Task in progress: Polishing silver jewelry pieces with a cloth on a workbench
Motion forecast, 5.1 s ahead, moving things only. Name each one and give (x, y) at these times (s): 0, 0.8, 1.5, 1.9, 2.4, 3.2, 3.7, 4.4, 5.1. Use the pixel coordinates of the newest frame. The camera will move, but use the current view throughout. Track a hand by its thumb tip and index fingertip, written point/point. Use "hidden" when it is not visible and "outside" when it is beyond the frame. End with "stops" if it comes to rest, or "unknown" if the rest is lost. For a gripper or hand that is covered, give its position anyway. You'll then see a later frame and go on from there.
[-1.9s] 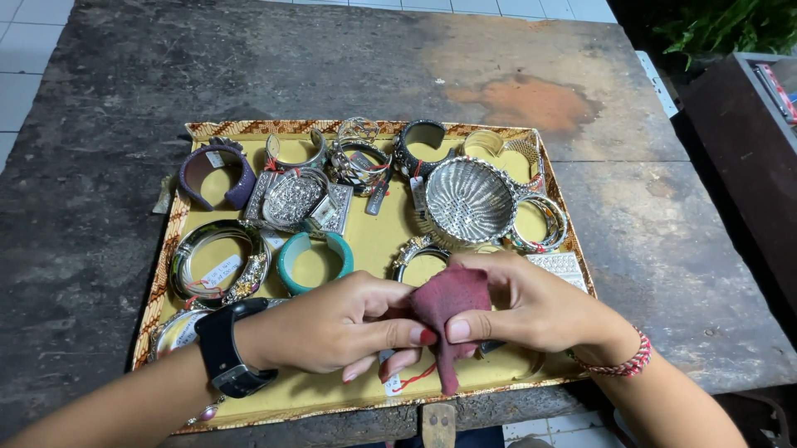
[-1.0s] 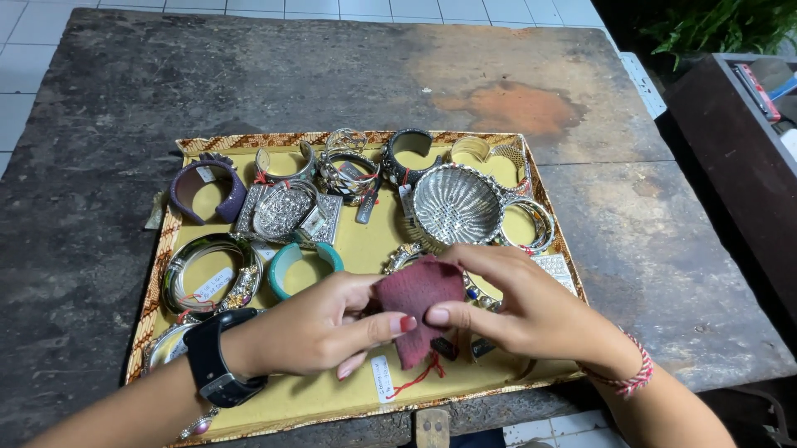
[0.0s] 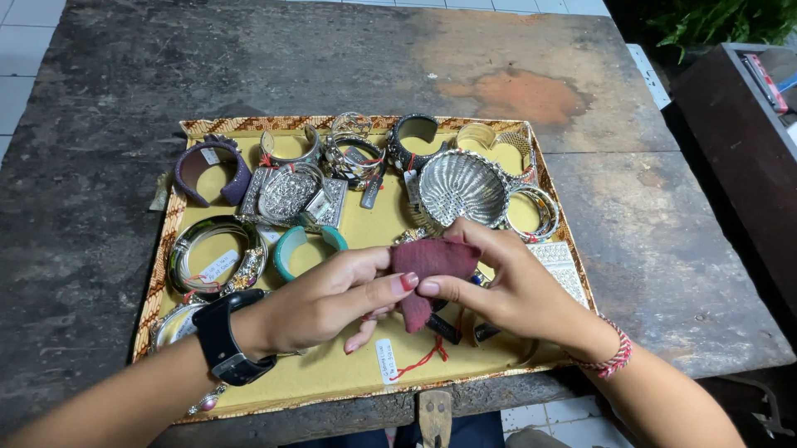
maroon polishing cloth: (431, 270) (472, 247) (449, 270) (448, 262) (448, 270) (443, 266) (440, 267) (439, 267) (460, 257)
ornate silver bracelet: hidden (423, 268) (409, 288) (405, 294) (405, 293) (404, 291) (410, 289) (407, 290) (410, 249)
left hand: (410, 285)/(430, 293) (408, 284)/(426, 307) (410, 284)/(426, 305) (409, 285)/(442, 283) (407, 286)/(436, 283) (410, 266)/(414, 295) (410, 269)/(415, 293) (409, 274)/(433, 277) (394, 249)/(406, 274)
right hand: (424, 287)/(445, 271) (471, 262)/(475, 237) (426, 288)/(431, 271) (437, 270)/(437, 260) (437, 274)/(438, 272) (428, 271)/(424, 294) (426, 284)/(405, 261) (426, 278)/(412, 273) (463, 247)/(434, 233)

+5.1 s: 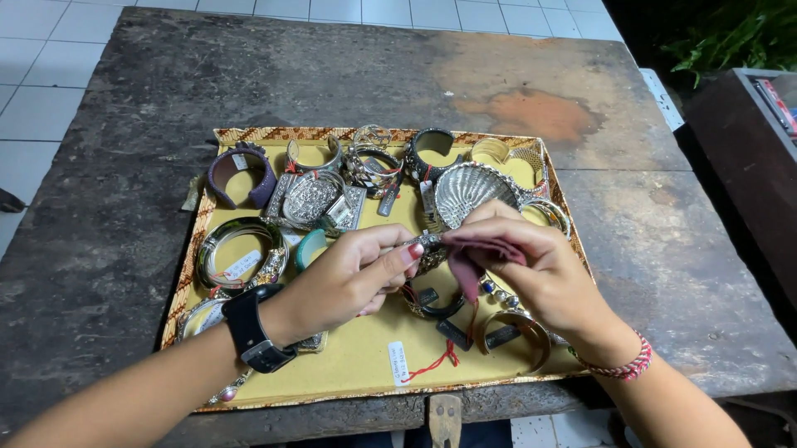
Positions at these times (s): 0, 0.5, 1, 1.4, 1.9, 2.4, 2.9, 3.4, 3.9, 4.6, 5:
maroon polishing cloth: (476, 259) (466, 286) (464, 252) (457, 277) (464, 291) (466, 303) (464, 290) (463, 284) (471, 277) (475, 243) (466, 261)
ornate silver bracelet: (428, 250) (429, 283) (428, 257) (425, 263) (423, 282) (413, 289) (416, 279) (425, 287) (432, 287) (425, 257) (422, 258)
left hand: (413, 249)/(424, 274) (425, 275)/(448, 287) (417, 259)/(428, 281) (422, 275)/(441, 286) (422, 284)/(449, 291) (431, 289)/(462, 290) (431, 283)/(457, 276) (427, 277)/(447, 288) (427, 274)/(420, 302) (409, 245)/(384, 272) (415, 251)/(407, 270)
right hand: (479, 251)/(452, 236) (445, 279)/(431, 255) (475, 247)/(451, 223) (443, 273)/(429, 220) (439, 284)/(430, 253) (440, 294)/(428, 278) (444, 288)/(424, 262) (449, 276)/(440, 252) (449, 279)/(449, 269) (466, 233)/(457, 251) (457, 251)/(451, 257)

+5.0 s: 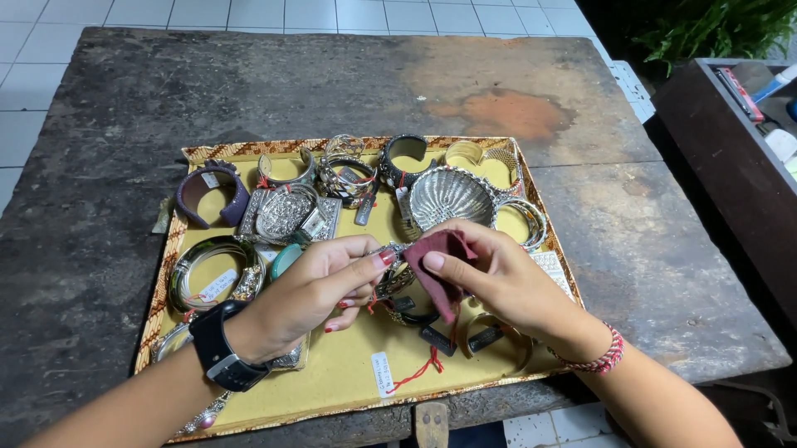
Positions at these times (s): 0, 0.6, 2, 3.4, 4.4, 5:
maroon polishing cloth: (438, 268) (432, 286) (445, 307) (427, 290) (439, 289) (449, 255)
ornate silver bracelet: (395, 268) (405, 274) (406, 297) (384, 295) (388, 295) (405, 291)
left hand: (387, 261)/(381, 280) (393, 272)/(387, 297) (402, 293)/(398, 316) (409, 306)/(430, 300) (411, 311)/(409, 298) (417, 306)/(409, 292)
right hand: (428, 258)/(424, 264) (421, 277)/(423, 263) (418, 293)/(440, 281) (423, 281)/(430, 275) (424, 296)/(438, 281) (439, 246)/(457, 243)

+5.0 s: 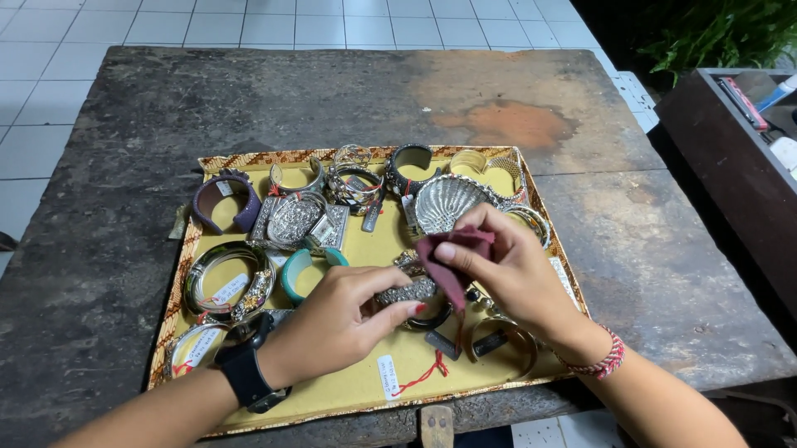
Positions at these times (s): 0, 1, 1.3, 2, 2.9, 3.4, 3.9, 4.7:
maroon polishing cloth: (451, 259) (427, 294) stops
ornate silver bracelet: (407, 294) (396, 299) (397, 298) (400, 295) (389, 292) (391, 289) (392, 294) (392, 301)
left hand: (419, 308)/(412, 295) (406, 285)/(406, 311) (405, 284)/(405, 309) (401, 283)/(397, 307) (403, 306)/(436, 286) (396, 307)/(439, 282) (411, 326)/(446, 267) (406, 320)/(445, 293)
right hand: (441, 250)/(458, 248) (430, 288)/(449, 280) (430, 289)/(451, 282) (428, 291)/(450, 279) (425, 293)/(443, 277) (427, 293)/(441, 274) (425, 283)/(446, 279) (428, 298)/(450, 287)

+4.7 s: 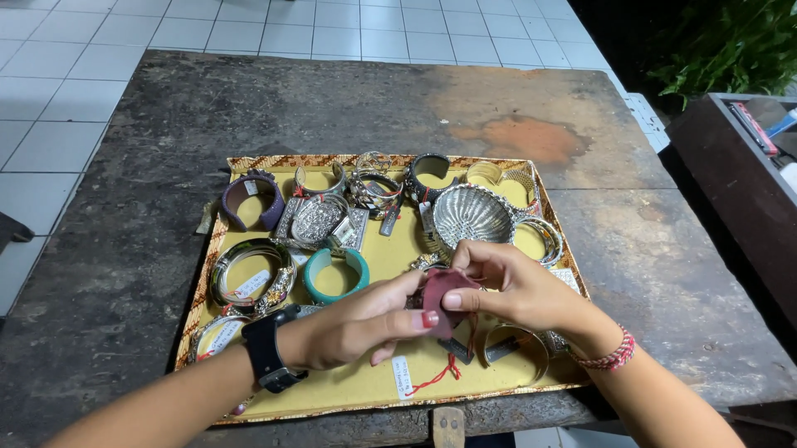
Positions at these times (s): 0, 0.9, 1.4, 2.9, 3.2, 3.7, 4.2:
maroon polishing cloth: (446, 299) (440, 303) (442, 302) (440, 322) (442, 323) (444, 328) (450, 327)
left hand: (430, 318)/(463, 297) (417, 291)/(445, 305) (422, 296)/(439, 309) (434, 320)/(451, 328) (432, 319)/(458, 313) (434, 329)/(454, 328) (426, 309)/(448, 328)
right hand: (446, 301)/(468, 292) (446, 304)/(468, 294) (447, 292)/(457, 292) (435, 319)/(461, 315) (437, 322)/(448, 300) (440, 327)/(445, 308) (446, 328)/(432, 304)

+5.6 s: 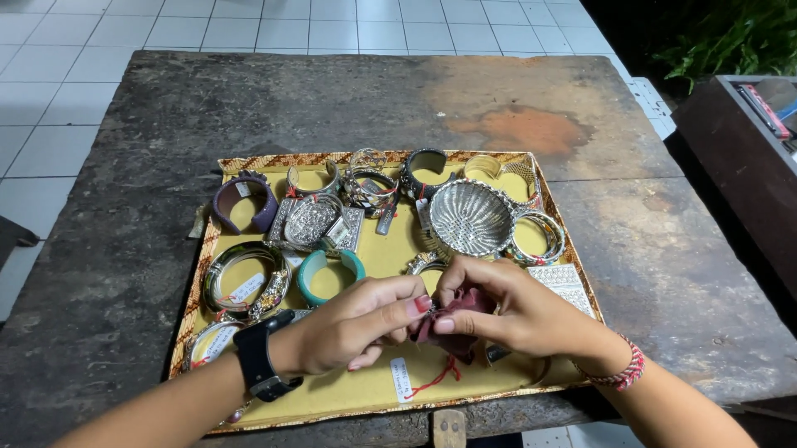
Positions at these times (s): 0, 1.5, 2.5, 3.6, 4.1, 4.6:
maroon polishing cloth: (455, 321) (464, 317) (459, 311) (458, 301) (459, 295) (459, 305)
ornate silver bracelet: (426, 314) (428, 313) (412, 297) (426, 306) (420, 292) (430, 317)
left hand: (424, 307)/(417, 327) (427, 300)/(412, 322) (432, 312)/(432, 314) (428, 289)/(423, 321) (424, 281)/(421, 313) (432, 306)/(412, 329)
right hand: (438, 329)/(445, 311) (447, 300)/(470, 293) (444, 300)/(435, 302) (436, 282)/(442, 319) (439, 302)/(439, 324) (444, 295)/(474, 319)

